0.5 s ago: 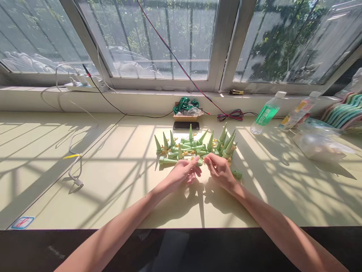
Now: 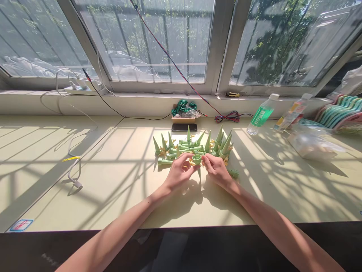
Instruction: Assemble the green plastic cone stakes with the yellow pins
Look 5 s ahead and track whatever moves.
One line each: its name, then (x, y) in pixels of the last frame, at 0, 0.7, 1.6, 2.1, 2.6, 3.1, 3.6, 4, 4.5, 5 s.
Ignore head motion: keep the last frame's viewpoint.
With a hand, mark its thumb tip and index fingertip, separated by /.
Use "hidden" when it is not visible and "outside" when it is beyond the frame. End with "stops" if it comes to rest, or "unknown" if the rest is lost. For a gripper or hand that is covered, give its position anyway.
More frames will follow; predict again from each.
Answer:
left hand: (201, 165)/(196, 159) (194, 152)/(201, 175) (201, 165)/(197, 158) (194, 155)/(198, 175) (200, 160)/(197, 173) (202, 166)/(196, 161) (196, 154)/(201, 173) (201, 166)/(200, 167) (199, 162)/(197, 159) (198, 159)/(200, 174)

